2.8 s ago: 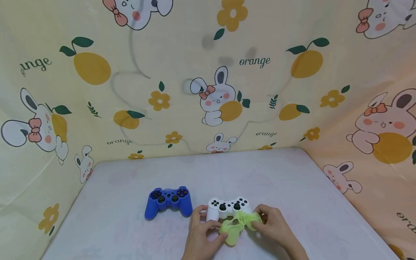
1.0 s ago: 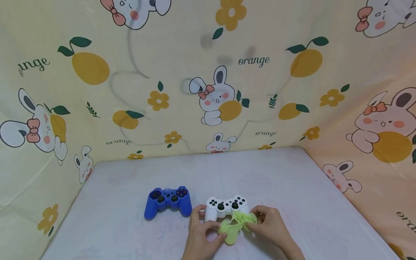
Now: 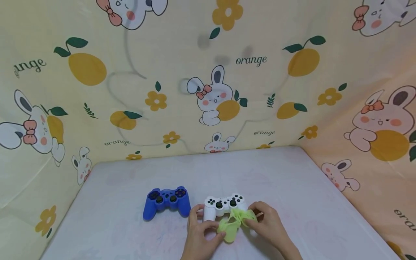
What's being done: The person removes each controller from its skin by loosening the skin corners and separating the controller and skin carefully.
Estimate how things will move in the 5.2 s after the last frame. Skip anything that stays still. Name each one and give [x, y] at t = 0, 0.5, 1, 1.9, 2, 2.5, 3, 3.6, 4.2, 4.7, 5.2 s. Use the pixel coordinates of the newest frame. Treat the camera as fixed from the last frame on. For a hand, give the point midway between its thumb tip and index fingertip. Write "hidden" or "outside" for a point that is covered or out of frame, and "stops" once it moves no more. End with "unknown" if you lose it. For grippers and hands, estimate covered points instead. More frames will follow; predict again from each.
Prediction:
left hand: [227, 231] [228, 233] [224, 227] [219, 215] [219, 216] [217, 214] [215, 213] [212, 211] [213, 211] [215, 213] [218, 215]
right hand: [250, 217] [249, 216] [249, 216] [248, 217] [249, 216] [251, 214] [258, 218] [253, 208] stops

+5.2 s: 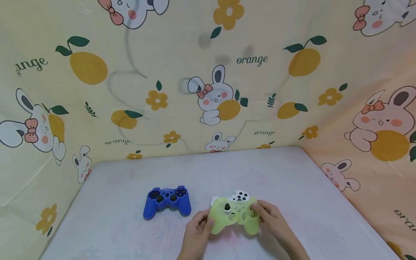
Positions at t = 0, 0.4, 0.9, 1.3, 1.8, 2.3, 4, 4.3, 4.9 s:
light green silicone controller skin: [234, 214] [234, 210] [233, 208] [231, 205] [229, 201] [224, 200] [259, 189] [263, 193] [271, 199]
left hand: [218, 214] [216, 213] [214, 212] [214, 212] [217, 213] [216, 213] [273, 200] [275, 209] [259, 212]
right hand: [255, 206] [252, 205] [251, 209] [252, 205] [256, 203] [256, 203] [303, 194] [300, 196] [302, 197]

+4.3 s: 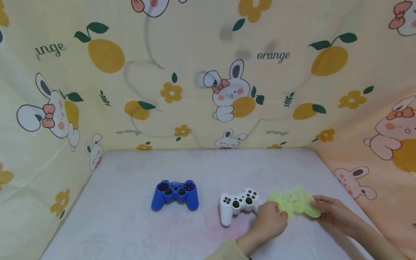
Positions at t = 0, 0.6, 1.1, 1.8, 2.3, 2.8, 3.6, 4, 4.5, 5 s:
left hand: [286, 213] [270, 214] [242, 203] [230, 207] [230, 211] [230, 207] [232, 207] [228, 205] [180, 193] [162, 186]
right hand: [312, 201] [313, 202] [314, 196] [274, 196] [265, 201] [265, 206] [268, 207] [268, 199] [243, 185] [208, 182]

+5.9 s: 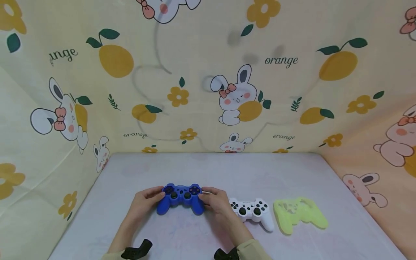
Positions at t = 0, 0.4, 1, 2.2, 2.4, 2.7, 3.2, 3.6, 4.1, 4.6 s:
blue game controller in blue skin: [181, 195] [180, 196] [179, 205] [177, 216] stops
left hand: [167, 189] [168, 192] [165, 203] [179, 213] [179, 216] stops
right hand: [204, 192] [203, 193] [204, 202] [194, 208] [192, 212] [192, 216] [191, 221] [190, 221] [189, 219] [192, 219]

